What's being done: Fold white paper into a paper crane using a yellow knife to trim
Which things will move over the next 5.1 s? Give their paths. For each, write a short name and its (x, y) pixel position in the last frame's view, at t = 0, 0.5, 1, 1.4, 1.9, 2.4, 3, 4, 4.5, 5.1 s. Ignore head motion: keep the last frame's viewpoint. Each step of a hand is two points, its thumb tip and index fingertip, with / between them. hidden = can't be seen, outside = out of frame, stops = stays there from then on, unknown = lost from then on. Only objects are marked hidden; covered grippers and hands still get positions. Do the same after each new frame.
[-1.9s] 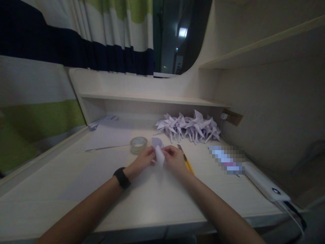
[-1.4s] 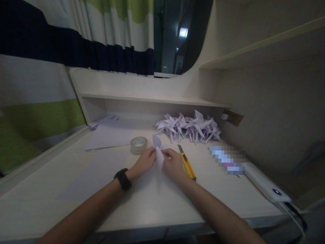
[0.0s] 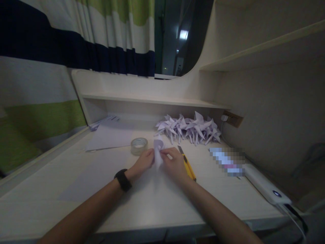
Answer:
white paper pinwheel head: (158, 153) (161, 151) (161, 151) (162, 152) (177, 146) (179, 143) (177, 142) (166, 148) stops
rolled white paper stick: hidden hidden hidden hidden (159, 150) (164, 144) hidden (148, 163) (149, 165) (150, 167)
left hand: (158, 150)/(156, 158) (157, 150)/(155, 156) (157, 150)/(156, 157) (157, 149)/(155, 157) (155, 150)/(154, 155) (164, 149)/(162, 149) (158, 151)/(162, 146) (159, 149)/(161, 153) (161, 150)/(164, 153) (162, 152)/(164, 149)
right hand: (163, 154)/(159, 154) (164, 154)/(160, 152) (164, 155)/(160, 156) (163, 154)/(161, 154) (177, 146)/(177, 141) (181, 144)/(181, 139) (180, 143)/(180, 140) (167, 151)/(167, 149) (168, 151)/(166, 151) (168, 151)/(164, 151)

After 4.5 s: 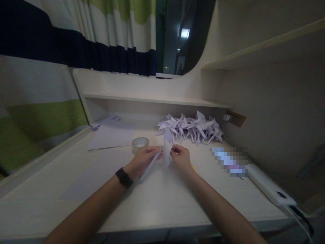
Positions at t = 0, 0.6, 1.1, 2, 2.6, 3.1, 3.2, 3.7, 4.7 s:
rolled white paper stick: (151, 165) (152, 167) (153, 169) (152, 171) (151, 178) (156, 177) (159, 180) (157, 177) (154, 179)
left hand: (163, 150)/(165, 153) (164, 152)/(166, 148) (164, 154)/(165, 149) (159, 148)/(159, 151) (160, 148)/(157, 155) stops
right hand: (170, 150)/(167, 150) (170, 151)/(166, 150) (170, 152)/(167, 153) (170, 153)/(166, 153) stops

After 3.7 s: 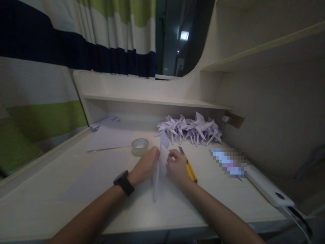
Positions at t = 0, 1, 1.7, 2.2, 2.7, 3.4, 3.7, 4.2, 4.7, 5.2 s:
white paper pinwheel head: (164, 152) (163, 151) (168, 149) (168, 149) (171, 148) (171, 150) (159, 137) (163, 137) (162, 140) (164, 137)
rolled white paper stick: (156, 178) (154, 180) (157, 176) (164, 169) (165, 157) (157, 156) (153, 155) (158, 160) stops
left hand: (159, 153)/(158, 159) (158, 150)/(157, 157) (161, 151)/(159, 158) (164, 158)/(165, 155) (163, 155)/(165, 151) (158, 151)/(163, 148) (159, 149)/(159, 150) (163, 153)/(165, 151) (161, 153)/(163, 151) (162, 156)/(163, 153)
right hand: (169, 157)/(166, 158) (167, 155)/(164, 156) (170, 151)/(168, 152) (169, 149)/(168, 150) (169, 149)/(170, 147) (170, 149)/(168, 151) (172, 144)/(170, 149) (168, 149)/(167, 150) (172, 148)/(171, 140) (160, 159)/(156, 151)

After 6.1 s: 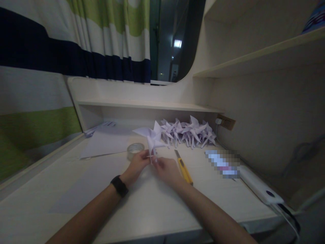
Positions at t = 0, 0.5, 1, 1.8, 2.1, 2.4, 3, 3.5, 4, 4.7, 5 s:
white paper pinwheel head: (153, 138) (156, 137) (178, 124) (179, 127) stops
rolled white paper stick: (154, 157) (157, 155) (180, 138) (182, 139) hidden hidden hidden hidden hidden hidden hidden
white paper sheet: (86, 186) (86, 186) (86, 186) (86, 186) (86, 186) (86, 186) (86, 186) (95, 199) (125, 183) (163, 162) (166, 177)
left hand: (157, 157)/(158, 154) (151, 149)/(156, 151) (161, 169)/(156, 174) (164, 174)/(159, 179) (164, 175)/(159, 179) (162, 177)/(158, 179) (121, 177)/(115, 173) (112, 194)/(119, 182) unknown
right hand: (155, 162)/(156, 167) (157, 162)/(158, 165) (177, 140)/(179, 143) (180, 141)/(181, 144) (182, 144)/(182, 146) (177, 155)/(180, 150) (184, 159)/(181, 155) (188, 158)/(184, 155) (185, 156)/(183, 154) (173, 144)/(165, 146) (167, 167)/(166, 163)

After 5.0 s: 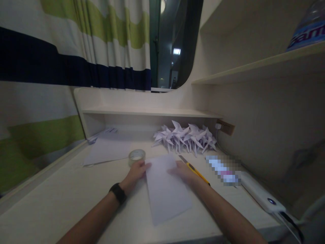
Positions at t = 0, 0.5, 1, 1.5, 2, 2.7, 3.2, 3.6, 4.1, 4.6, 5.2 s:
white paper sheet: (167, 186) (168, 184) (167, 180) (166, 181) (166, 184) (164, 181) (162, 186) (164, 190) (165, 192) (163, 189) (159, 182)
left hand: (154, 165)/(153, 168) (149, 163)/(149, 168) (147, 163)/(146, 167) (146, 163)/(146, 166) (145, 163)/(146, 160) (150, 160)/(147, 165) (152, 165)/(150, 170) (154, 167)/(151, 173) (156, 176)/(154, 179) (157, 171)/(156, 170) (153, 166)/(156, 160)
right hand: (168, 174)/(166, 170) (169, 170)/(168, 169) (169, 170)/(168, 168) (170, 173)/(167, 167) (170, 172)/(165, 165) (171, 173)/(161, 166) (164, 174)/(160, 163) (163, 178)/(159, 166) (162, 178)/(158, 169) (160, 176)/(159, 166) (156, 166)/(159, 160)

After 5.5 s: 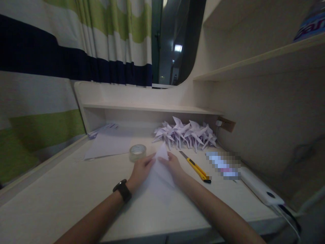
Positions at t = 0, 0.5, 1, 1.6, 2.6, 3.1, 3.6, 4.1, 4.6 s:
white paper sheet: (160, 174) (163, 179) (161, 185) (161, 189) (160, 190) (160, 190) (161, 192) (159, 195) (159, 196)
left hand: (155, 160)/(158, 153) (157, 160)/(160, 156) (160, 163)/(164, 160) (161, 167)/(163, 160) stops
right hand: (159, 158)/(160, 155) (161, 157)/(163, 155) (169, 149)/(169, 151) (167, 151)/(169, 150) (169, 151)/(169, 153) (168, 151)/(168, 156) (168, 152)/(167, 156) (166, 153)/(166, 158) (166, 154)/(166, 159)

